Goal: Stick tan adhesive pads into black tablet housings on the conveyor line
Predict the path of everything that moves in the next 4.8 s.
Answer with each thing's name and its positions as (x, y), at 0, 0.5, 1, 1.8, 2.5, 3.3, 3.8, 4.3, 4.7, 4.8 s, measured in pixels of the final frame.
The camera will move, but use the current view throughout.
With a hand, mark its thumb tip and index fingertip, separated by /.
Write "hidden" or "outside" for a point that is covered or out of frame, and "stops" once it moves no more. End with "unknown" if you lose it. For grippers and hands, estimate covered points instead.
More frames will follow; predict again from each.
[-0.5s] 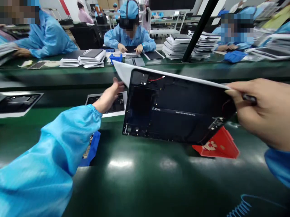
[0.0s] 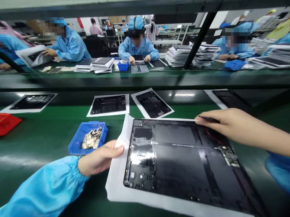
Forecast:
black tablet housing on white sheet: (186, 162) (158, 167) (159, 168) (158, 168) (158, 174) stops
black tweezers: (208, 119) (171, 141) (173, 141) (172, 142) (190, 156) (239, 151) (238, 150) (244, 147) (235, 150) (236, 150)
small tan adhesive pad: hidden hidden hidden hidden (169, 152) (223, 145) (219, 143) (221, 138) (218, 141) (218, 141)
left hand: (125, 146)/(137, 146) (120, 185)/(116, 195) (90, 135)/(91, 134) (85, 133)/(89, 133) (167, 149)/(164, 143) (229, 145)/(219, 144) (217, 139)/(214, 142) (213, 134)/(214, 138) (222, 141)/(220, 144) (221, 141)/(220, 143)
right hand: (196, 122)/(195, 123) (169, 140)/(169, 144) (168, 141)/(170, 143) (168, 142)/(169, 143) (176, 158)/(173, 155) (223, 145)/(221, 151) (226, 143)/(225, 151) (232, 140)/(229, 148) (224, 142)/(224, 150) (222, 143)/(223, 150)

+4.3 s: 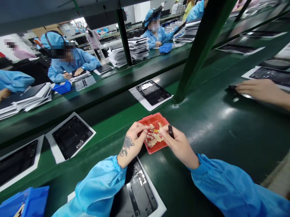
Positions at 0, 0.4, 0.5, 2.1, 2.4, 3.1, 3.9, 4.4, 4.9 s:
black tweezers: (170, 131) (167, 137) (167, 137) (165, 138) (147, 153) (83, 208) (119, 186) (88, 165) (98, 159)
small tan adhesive pad: (155, 131) (151, 137) (151, 137) (119, 161) (84, 191) (78, 206) (81, 193) (82, 188) (89, 179)
left hand: (148, 130)/(151, 133) (151, 137)/(151, 140) (150, 137)/(152, 139) (117, 164)/(120, 147) (76, 196)/(87, 181) (69, 211)/(82, 190) outside (66, 215)/(77, 198) (81, 195)/(89, 184)
right hand: (160, 130)/(163, 137) (156, 135)/(161, 142) (156, 135)/(160, 141) (158, 135)/(158, 134) unknown

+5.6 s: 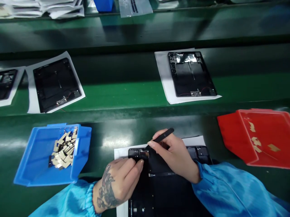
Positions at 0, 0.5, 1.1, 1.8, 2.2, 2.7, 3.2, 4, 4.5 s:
black tweezers: (160, 138) (161, 139) (167, 160) (168, 139) (167, 147) (167, 152) (178, 150) (165, 171) (182, 143)
left hand: (138, 169)/(144, 162) (138, 166)/(142, 154) (140, 162)/(141, 150) (140, 165)/(140, 150) (143, 166)/(141, 151) (143, 166)/(145, 149) (143, 166)/(148, 150) (141, 170)/(146, 159) (139, 162)/(142, 153)
right hand: (151, 141)/(153, 140) (150, 142)/(152, 141) (151, 153)/(152, 156) (156, 140)/(160, 140) (156, 146)/(157, 146) (155, 150)/(156, 148) (164, 150)/(164, 144) (153, 165)/(147, 167) (179, 135)/(174, 143)

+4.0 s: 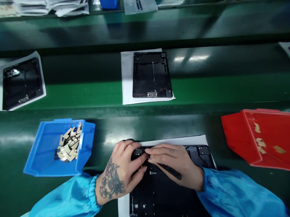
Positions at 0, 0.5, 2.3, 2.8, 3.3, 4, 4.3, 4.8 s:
black tablet housing on white sheet: (171, 182) (171, 182) (171, 175) (130, 76) (121, 77) (102, 80) stops
black tablet housing on white sheet: (152, 75) (152, 75) (195, 71) (236, 60) (251, 68) (171, 170) (165, 164) (165, 153)
black tweezers: (167, 168) (185, 141) (255, 52) outside hidden (240, 154) (208, 145) (209, 143)
left hand: (143, 166)/(148, 156) (140, 158)/(144, 150) (143, 142)/(142, 147) (111, 41)/(116, 45) unknown
right hand: (155, 161)/(148, 163) (182, 133)/(176, 141) (237, 63)/(237, 68) outside unknown

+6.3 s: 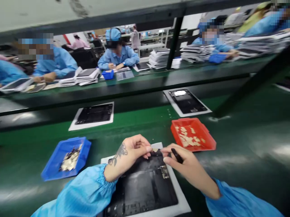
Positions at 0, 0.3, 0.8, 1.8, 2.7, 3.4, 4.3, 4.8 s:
black tweezers: (177, 156) (207, 146) (221, 144) (219, 140) (215, 146) (220, 137) (171, 154) (136, 166)
small tan adhesive pad: (155, 149) (188, 145) (203, 140) (201, 138) (200, 140) (166, 144) (129, 165) (129, 167)
left hand: (153, 147)/(149, 148) (190, 143)/(186, 143) (204, 138)/(198, 138) (199, 134)/(199, 137) (201, 140)/(202, 143) (167, 142)/(161, 131) (125, 165)/(133, 156) (125, 166)/(134, 159)
right hand: (164, 155)/(162, 155) (190, 145)/(190, 150) (206, 141)/(206, 146) (207, 137)/(207, 142) (204, 141)/(201, 146) (208, 132)/(203, 133) unknown

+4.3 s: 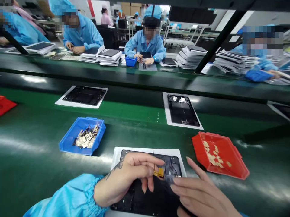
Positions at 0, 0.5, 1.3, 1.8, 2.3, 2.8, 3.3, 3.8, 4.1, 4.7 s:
black tweezers: (211, 177) (170, 179) (150, 149) (148, 142) (147, 145) (147, 145) (146, 145) (152, 137) (150, 138) (149, 140)
small tan adhesive pad: (159, 173) (160, 175) (141, 163) (134, 150) (133, 152) (132, 154) (132, 153) (141, 147) (138, 148) (138, 149)
left hand: (156, 172)/(165, 164) (156, 173)/(166, 168) (126, 178)/(137, 172) (128, 160)/(135, 155) (126, 163)/(133, 158) (126, 163)/(132, 159) (127, 162)/(132, 159) (128, 159)/(132, 151) (129, 157)/(132, 156) (129, 156)/(132, 155)

